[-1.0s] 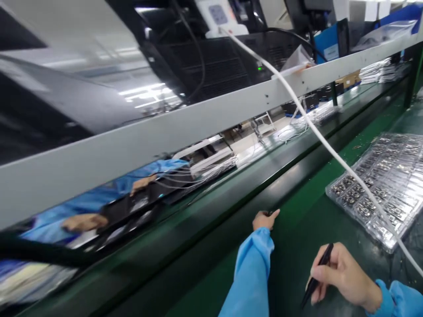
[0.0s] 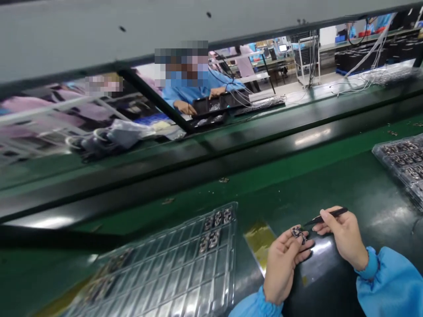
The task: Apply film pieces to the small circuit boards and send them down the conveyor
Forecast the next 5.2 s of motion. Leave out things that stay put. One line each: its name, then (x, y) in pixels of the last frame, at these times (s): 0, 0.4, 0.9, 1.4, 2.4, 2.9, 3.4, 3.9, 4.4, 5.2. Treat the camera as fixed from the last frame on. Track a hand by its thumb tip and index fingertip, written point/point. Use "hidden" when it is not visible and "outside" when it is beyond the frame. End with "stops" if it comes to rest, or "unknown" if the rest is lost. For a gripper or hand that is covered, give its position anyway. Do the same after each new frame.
black tweezers: (324, 217) (320, 225) (320, 226) (319, 228) (336, 215) (317, 237) (308, 251) (310, 249) (309, 238) (314, 239)
small circuit board: (298, 233) (292, 240) (289, 241) (289, 239) (214, 190) stops
small circuit board: (214, 240) (214, 240) (214, 240) (214, 240) (214, 240) (214, 240) (214, 240) (214, 240) (214, 240) (241, 241)
left hand: (305, 236)/(300, 229) (305, 237)/(302, 230) (306, 238)/(303, 231) (302, 236)/(303, 231) (257, 175)/(252, 173) outside/(317, 300) (317, 309)/(314, 278) (318, 308)/(313, 279) (295, 313)/(296, 289) (211, 249)/(208, 254)
right hand: (322, 211)/(322, 215) (314, 222)/(315, 224) (313, 222)/(315, 224) (313, 222)/(314, 226) (327, 214)/(323, 208) (312, 237)/(313, 239) (300, 258)/(305, 255) (299, 255)/(308, 253) (305, 235)/(311, 238) (305, 235)/(310, 243)

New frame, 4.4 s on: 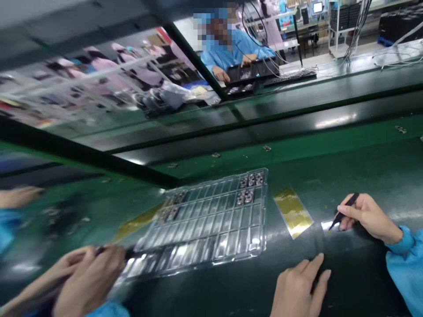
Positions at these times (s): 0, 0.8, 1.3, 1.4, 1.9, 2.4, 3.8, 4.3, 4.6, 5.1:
black tweezers: (344, 211) (351, 213) (357, 200) (359, 200) (353, 202) (351, 203) (352, 209) (364, 203) (365, 203) (348, 217)
small circuit board: (249, 196) (277, 201) (300, 204) (317, 204) (326, 208) (326, 207) (322, 206) (299, 172) (273, 144) (273, 144)
left hand: (324, 269)/(323, 251) (250, 200)/(249, 204) (302, 208)/(296, 203) (321, 208)/(314, 203) (331, 211)/(329, 207) (333, 212)/(331, 208) (329, 209)/(327, 207) (307, 174)/(304, 172) unknown
right hand: (341, 208)/(345, 212) (344, 208)/(344, 216) (357, 196)/(351, 201) (359, 194)/(354, 199) (348, 195)/(347, 201) (345, 196)/(346, 201) (348, 208)/(343, 207) (357, 203)/(352, 199) (356, 203)/(350, 198) (340, 222)/(342, 220)

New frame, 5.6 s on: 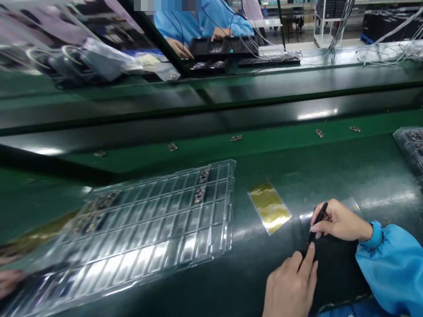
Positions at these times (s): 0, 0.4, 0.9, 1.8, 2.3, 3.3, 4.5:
black tweezers: (318, 222) (319, 222) (326, 210) (368, 179) (373, 177) (330, 193) (330, 193)
small circuit board: (320, 133) (320, 133) (320, 133) (315, 141) (312, 145) (308, 199) (309, 199)
left hand: (313, 265)/(314, 245) (313, 266)/(314, 245) (310, 267)/(312, 248) (294, 135)/(289, 137) (291, 148)/(291, 149) (313, 202)/(307, 195) (315, 202)/(309, 196)
right hand: (310, 229)/(313, 227) (309, 230)/(315, 227) (317, 215)/(321, 214) (363, 177)/(358, 180) (371, 173)/(364, 178) (323, 189)/(322, 192) (322, 190)/(321, 193)

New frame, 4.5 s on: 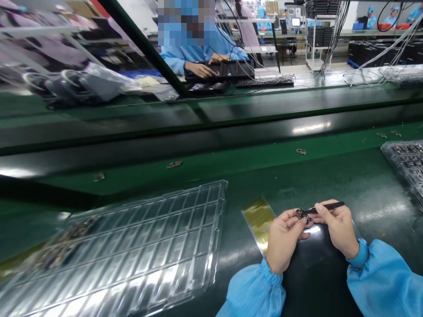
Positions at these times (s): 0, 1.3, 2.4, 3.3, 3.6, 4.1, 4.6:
black tweezers: (325, 208) (342, 199) (366, 191) (329, 227) (333, 232) (325, 226) (324, 226)
small circuit board: (303, 216) (281, 185) (217, 172) stops
clear backing sheet: (317, 242) (317, 242) (330, 240) (367, 223) stops
yellow film sheet: (260, 223) (260, 223) (260, 223) (278, 258) (278, 252) (281, 256) (289, 261)
left hand: (310, 218)/(305, 212) (275, 186)/(276, 185) (340, 246)/(335, 222) (301, 283)/(288, 252) (291, 296)/(295, 260) (306, 275)/(308, 259) (307, 270)/(312, 252)
right hand: (317, 205)/(316, 208) (333, 200)/(330, 195) (356, 188)/(354, 185) (323, 228)/(320, 227) (324, 235)/(323, 235) (317, 227)/(321, 227) (316, 230)/(320, 229)

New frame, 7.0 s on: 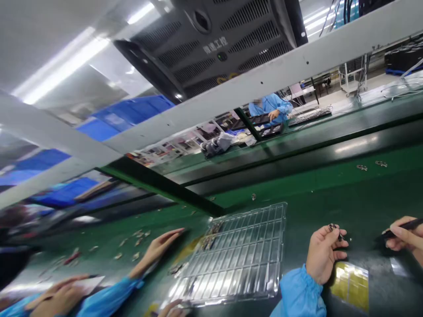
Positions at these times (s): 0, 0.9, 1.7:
black tweezers: (402, 229) (369, 228) (369, 229)
small circuit board: (336, 232) (346, 227) (348, 226)
left hand: (338, 230)/(337, 229) (356, 241)/(352, 233) (354, 238)/(354, 234)
right hand: (388, 227)/(386, 229) (361, 224)/(361, 228) (360, 225)/(361, 230)

